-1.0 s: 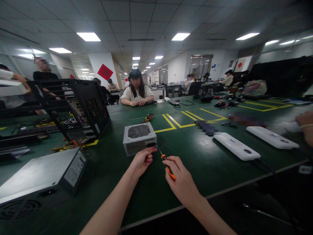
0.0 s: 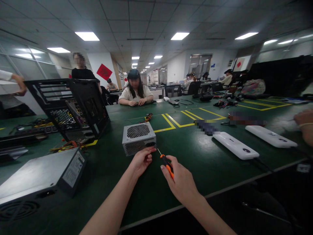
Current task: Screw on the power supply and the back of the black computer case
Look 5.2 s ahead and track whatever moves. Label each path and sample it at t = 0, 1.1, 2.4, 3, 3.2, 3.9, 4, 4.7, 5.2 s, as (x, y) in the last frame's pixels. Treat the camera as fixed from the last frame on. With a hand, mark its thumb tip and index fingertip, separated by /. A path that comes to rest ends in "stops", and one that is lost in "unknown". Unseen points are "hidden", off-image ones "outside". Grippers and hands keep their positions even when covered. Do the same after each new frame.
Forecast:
left hand: (152, 153)/(154, 147) (159, 153)/(161, 150) (154, 151)/(155, 146) stops
right hand: (165, 167)/(165, 159) (169, 172)/(162, 161) (167, 167)/(165, 161) (167, 169)/(164, 161) (170, 171)/(162, 169) (167, 170)/(162, 163) (167, 170)/(162, 162) stops

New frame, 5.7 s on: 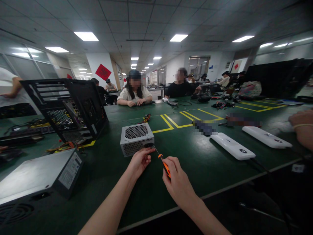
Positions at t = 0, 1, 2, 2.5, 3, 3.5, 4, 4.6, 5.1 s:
right hand: (166, 170)/(162, 161) (166, 170)/(161, 164) (164, 168)/(162, 164) (165, 168)/(163, 163) (165, 168)/(162, 163) (164, 166)/(161, 160) (166, 171)/(161, 168) (162, 177)/(160, 171) (160, 187)/(158, 173)

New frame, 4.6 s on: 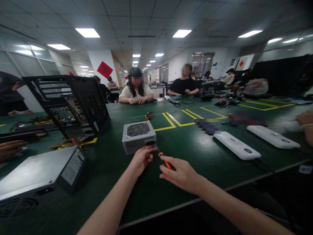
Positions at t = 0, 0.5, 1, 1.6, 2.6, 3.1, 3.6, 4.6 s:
right hand: (164, 175)/(162, 169) (162, 185)/(160, 171) (161, 186)/(157, 174) (162, 177)/(159, 170) (162, 174)/(161, 165) (167, 167)/(163, 163) (167, 169)/(161, 162) (168, 169)/(162, 163)

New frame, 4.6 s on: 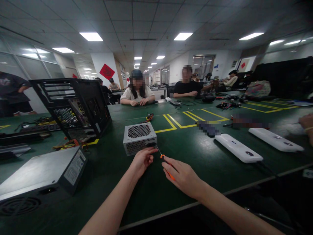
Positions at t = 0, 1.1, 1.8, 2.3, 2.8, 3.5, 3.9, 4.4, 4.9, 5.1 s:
right hand: (168, 171)/(162, 165) (167, 173)/(162, 167) (167, 171)/(164, 166) (167, 172)/(164, 167) (166, 173)/(163, 169) (165, 175)/(162, 170) (167, 177)/(162, 174) (168, 172)/(162, 167) (169, 174)/(162, 168) (169, 169)/(164, 165)

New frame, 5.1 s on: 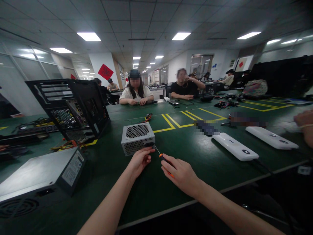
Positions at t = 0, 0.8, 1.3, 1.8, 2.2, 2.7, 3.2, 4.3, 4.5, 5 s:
orange and black screwdriver: (164, 159) (164, 160) (160, 163) (157, 161) (152, 165) (151, 163) (148, 167) (150, 165) stops
right hand: (166, 169)/(161, 164) (167, 169)/(162, 165) (165, 172)/(160, 168) (161, 169)/(157, 167) (153, 179)/(148, 171) (150, 185)/(148, 175) (146, 194)/(147, 177) (146, 188)/(148, 171) (146, 187)/(151, 174) (149, 184)/(147, 171)

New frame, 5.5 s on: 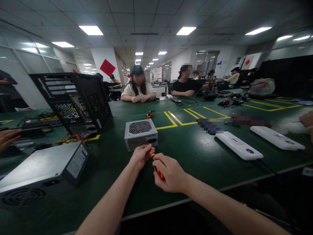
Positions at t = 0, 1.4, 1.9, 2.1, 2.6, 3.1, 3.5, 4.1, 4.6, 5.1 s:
left hand: (151, 145)/(152, 147) (143, 140)/(146, 134) stops
right hand: (156, 174)/(153, 169) (157, 167)/(155, 163) (155, 165)/(155, 159) (156, 165)/(155, 162) (156, 165)/(154, 159) (155, 166)/(154, 161) (155, 167)/(155, 164) (157, 166)/(155, 160) (160, 164)/(158, 160) (155, 169)/(156, 162)

